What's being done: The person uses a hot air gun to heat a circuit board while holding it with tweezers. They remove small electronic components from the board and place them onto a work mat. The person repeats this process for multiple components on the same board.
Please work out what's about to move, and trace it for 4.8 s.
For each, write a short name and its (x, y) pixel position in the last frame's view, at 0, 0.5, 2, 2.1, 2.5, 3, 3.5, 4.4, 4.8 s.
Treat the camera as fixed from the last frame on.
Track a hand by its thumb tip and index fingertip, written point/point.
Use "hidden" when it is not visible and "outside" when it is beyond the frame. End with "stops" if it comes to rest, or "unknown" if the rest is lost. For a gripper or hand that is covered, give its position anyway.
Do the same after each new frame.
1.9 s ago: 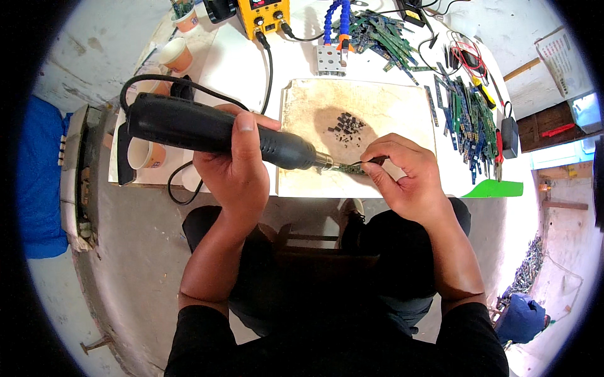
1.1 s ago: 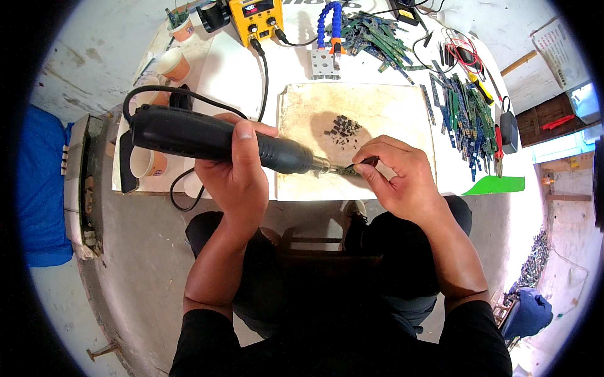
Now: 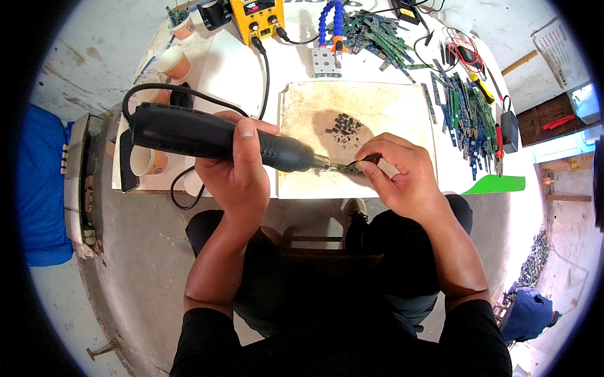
black hot air gun: (223, 139) (223, 139) (237, 140) stops
black curved tweezers: (367, 159) (368, 158) (380, 157) stops
left hand: (243, 123)/(254, 123) (246, 121)/(256, 124) (261, 125)/(262, 118) stops
right hand: (365, 166)/(365, 160) (366, 164)/(367, 158) (379, 164)/(379, 158) (379, 163)/(379, 158) (378, 164)/(378, 158) (378, 164)/(377, 159) (383, 165)/(383, 160) (377, 164)/(379, 159) (378, 163)/(379, 157)

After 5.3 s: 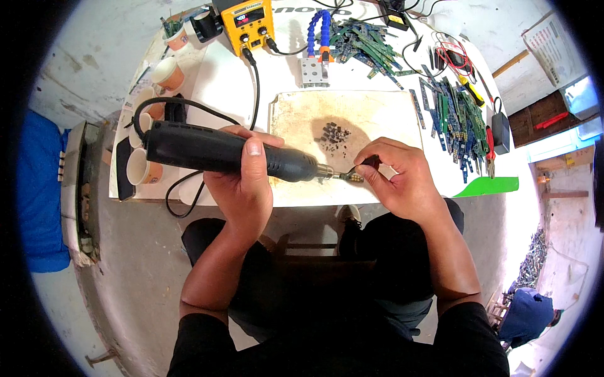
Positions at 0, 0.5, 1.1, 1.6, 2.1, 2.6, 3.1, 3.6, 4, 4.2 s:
black curved tweezers: (366, 163) (367, 162) (366, 161) (368, 145) (370, 145) (385, 175) (380, 173) (381, 167) stops
right hand: (364, 170)/(364, 163) (366, 170)/(365, 164) (364, 169)/(365, 162) (368, 150)/(370, 142) (368, 150)/(371, 144) (383, 178)/(385, 174) (380, 176)/(381, 173) (378, 171)/(380, 166) stops

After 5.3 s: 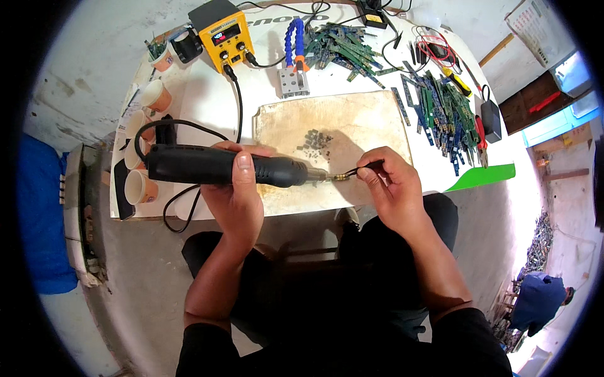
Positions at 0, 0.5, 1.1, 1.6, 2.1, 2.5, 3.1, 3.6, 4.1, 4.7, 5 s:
black hot air gun: (226, 168) (226, 168) (226, 167) (226, 167) (224, 168) (239, 169) stops
black curved tweezers: (363, 168) (363, 168) (363, 167) (364, 167) (358, 149) (377, 177) stops
left hand: (241, 153)/(243, 146) (240, 152)/(244, 147) (240, 154)/(244, 147) (240, 155)/(244, 147) (238, 153)/(242, 148) (255, 157)/(255, 149) (254, 157)/(255, 149) (260, 159)/(259, 149) (264, 158)/(261, 147) (253, 157)/(255, 148) (255, 158)/(257, 147)
right hand: (362, 172)/(364, 167) (362, 171)/(363, 167) (361, 172)/(362, 166) (362, 170)/(363, 166) (358, 153)/(359, 148) (379, 179)/(380, 172) stops

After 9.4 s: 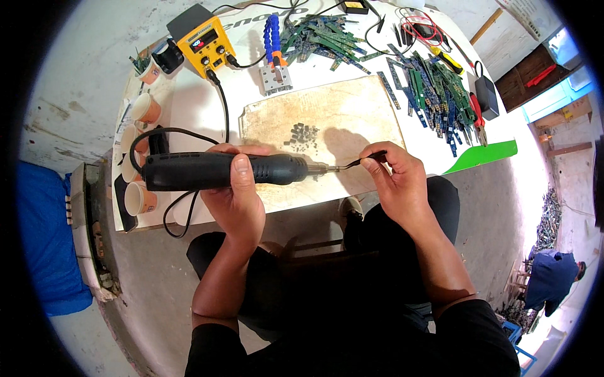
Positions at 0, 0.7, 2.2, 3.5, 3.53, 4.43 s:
black hot air gun: (226, 170) (199, 166) (187, 168) (203, 174) (202, 174) (194, 180)
black curved tweezers: (365, 159) (350, 137) (355, 172) (442, 68) (439, 72) hidden
left hand: (237, 158)/(240, 149) (197, 150)/(210, 145) (188, 153)/(197, 145) (203, 160)/(207, 151) (203, 161)/(207, 152) (198, 164)/(202, 158)
right hand: (366, 162)/(366, 157) (350, 141)/(350, 133) (361, 175)/(353, 170) (435, 75)/(438, 79) (433, 79)/(436, 83) (419, 86)/(434, 87)

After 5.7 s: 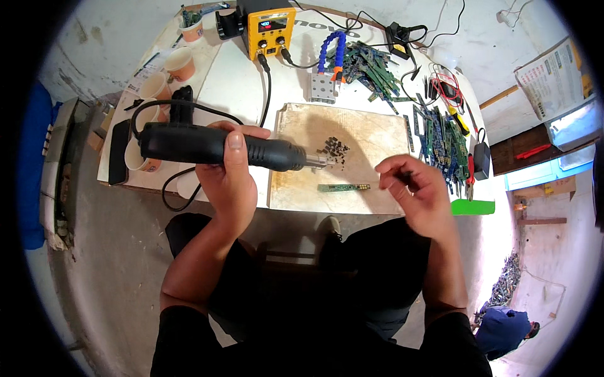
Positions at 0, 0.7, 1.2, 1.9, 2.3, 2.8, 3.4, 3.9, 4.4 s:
black hot air gun: (224, 148) (235, 160) (231, 162) (225, 157) stops
black curved tweezers: (396, 175) (383, 173) (373, 174) (361, 182) (358, 179) stops
narrow green circuit board: (343, 188) (347, 185) (340, 186) (330, 188) stops
left hand: (230, 133)/(236, 127) (241, 145)/(243, 137) (239, 147)/(233, 138) (240, 146)/(234, 135) (241, 145)/(238, 135) (238, 143)/(239, 136) (242, 146)/(241, 137) stops
right hand: (386, 180)/(380, 172) (387, 170)/(378, 168) (372, 177)/(370, 169) (353, 187)/(356, 180) (355, 184)/(356, 177) (353, 184)/(353, 177) stops

